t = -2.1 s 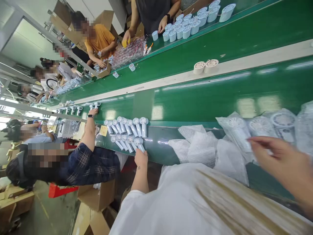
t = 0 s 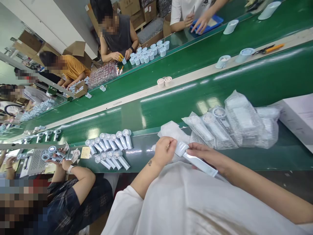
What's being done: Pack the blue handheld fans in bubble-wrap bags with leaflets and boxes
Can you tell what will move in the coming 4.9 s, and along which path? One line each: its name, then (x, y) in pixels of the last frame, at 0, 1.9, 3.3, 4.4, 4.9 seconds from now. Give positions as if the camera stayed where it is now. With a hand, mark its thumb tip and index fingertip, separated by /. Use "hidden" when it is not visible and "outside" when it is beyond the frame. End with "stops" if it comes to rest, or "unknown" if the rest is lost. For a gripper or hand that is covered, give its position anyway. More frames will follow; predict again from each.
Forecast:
blue handheld fan: (196, 160) (238, 107) (241, 110) stops
blue handheld fan: (128, 138) (128, 137) (192, 157) (196, 150) (206, 131)
bubble-wrap bag: (172, 134) (239, 106) stops
bubble-wrap bag: hidden (179, 146) (172, 132) (192, 143) (206, 133)
left hand: (172, 141)/(173, 144) (134, 140)/(133, 143) (166, 143)/(168, 144) (178, 148)/(177, 151) (206, 133)/(203, 132)
right hand: (186, 151)/(187, 151) (211, 121)/(217, 111) (184, 148)/(183, 144) (208, 146)/(211, 150) outside

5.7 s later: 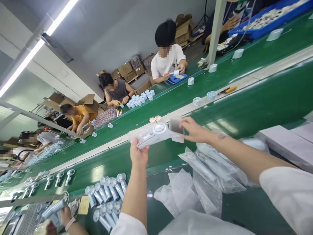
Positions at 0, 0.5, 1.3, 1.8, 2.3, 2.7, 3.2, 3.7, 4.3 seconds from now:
blue handheld fan: (153, 135) (165, 128) (176, 127) (185, 128) (190, 127) stops
bubble-wrap bag: (152, 135) (164, 128) (175, 126) (185, 128) (190, 127) stops
white cardboard box: (177, 129) (174, 130) (182, 130) (188, 126) (214, 118) stops
white cardboard box: hidden hidden hidden outside (306, 140) (233, 121) (152, 146) (155, 146) (150, 140)
bubble-wrapped blue fan: (201, 166) (201, 166) (201, 166) (201, 166) (203, 166) (179, 167) (141, 144) (149, 141) (146, 139)
left hand: (137, 137)/(139, 137) (158, 130)/(159, 132) (177, 134)/(176, 131) (185, 133)/(182, 127) (229, 163)/(241, 162) (181, 159)/(176, 154) (131, 145)/(129, 146) (147, 139)/(144, 138) (138, 135)/(137, 136)

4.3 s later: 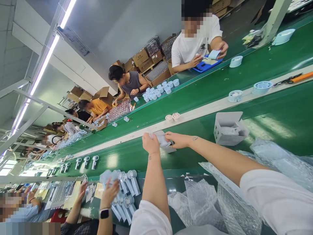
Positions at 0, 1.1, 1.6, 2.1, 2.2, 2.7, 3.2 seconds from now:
white cardboard box: (165, 142) (178, 134) (184, 140) stops
white cardboard box: hidden hidden hidden outside outside (196, 188) (188, 181)
bubble-wrapped blue fan: (160, 139) (176, 133) (182, 139) (185, 140) stops
bubble-wrapped blue fan: hidden (240, 185) (240, 185) (221, 184) (217, 185) (180, 177) (172, 180)
left hand: (151, 135)/(149, 136) (179, 139)/(175, 134) (196, 153)/(195, 150) (235, 199)/(252, 204) (217, 191)/(231, 188) (163, 183)/(155, 171) (156, 193)/(165, 182)

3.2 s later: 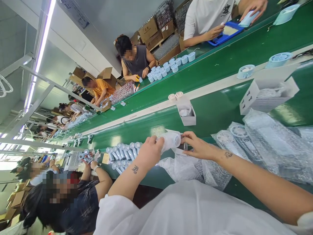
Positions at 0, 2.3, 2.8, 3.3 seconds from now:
white cardboard box: (181, 144) (158, 111) (182, 108) (182, 108)
white cardboard box: hidden outside (288, 135) (206, 136)
bubble-wrapped blue fan: (167, 140) (160, 112) (183, 109) (183, 109)
bubble-wrapped blue fan: (231, 147) (231, 147) (225, 148) (178, 136)
left hand: (154, 150)/(162, 143) (173, 122)/(172, 123) (231, 155)/(242, 159) (168, 132)/(162, 126)
right hand: (184, 151)/(180, 145) outside unknown

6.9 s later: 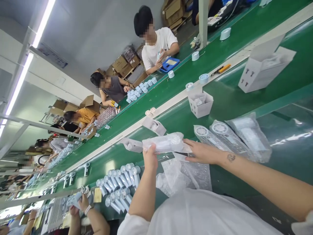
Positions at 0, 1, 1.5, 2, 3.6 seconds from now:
blue handheld fan: (165, 143) (176, 151) (157, 158) (114, 154) (108, 158)
bubble-wrap bag: (164, 143) (176, 151) (157, 158) (114, 154) (108, 158)
white cardboard box: (182, 151) (182, 155) (154, 158) (114, 153) (108, 158)
blue handheld fan: hidden hidden (135, 179) (135, 179) (195, 188)
bubble-wrap bag: hidden hidden hidden (175, 178) (168, 177)
left hand: (154, 144)/(151, 142) (170, 155)/(175, 147) (166, 165)/(166, 165) (120, 157)/(122, 158) (160, 171)/(156, 171)
right hand: (186, 157)/(178, 147) (181, 158)/(176, 151) (177, 161)/(170, 154) (184, 182)/(181, 171) (179, 178)/(178, 179)

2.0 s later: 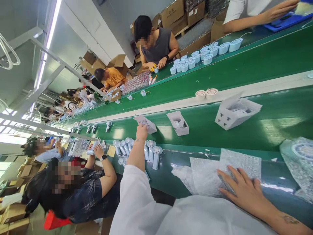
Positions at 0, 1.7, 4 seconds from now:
blue handheld fan: (145, 124) (161, 129) (161, 129)
bubble-wrap bag: (145, 124) (161, 129) (161, 129)
white cardboard box: (146, 124) (162, 130) (162, 130)
blue handheld fan: (156, 156) (262, 214) hidden
blue handheld fan: hidden (143, 166) (157, 172)
left hand: (146, 129)/(147, 131) (200, 166)/(194, 163) (163, 179)/(157, 182)
right hand: (220, 187)/(217, 173) (255, 196)/(239, 192) unknown

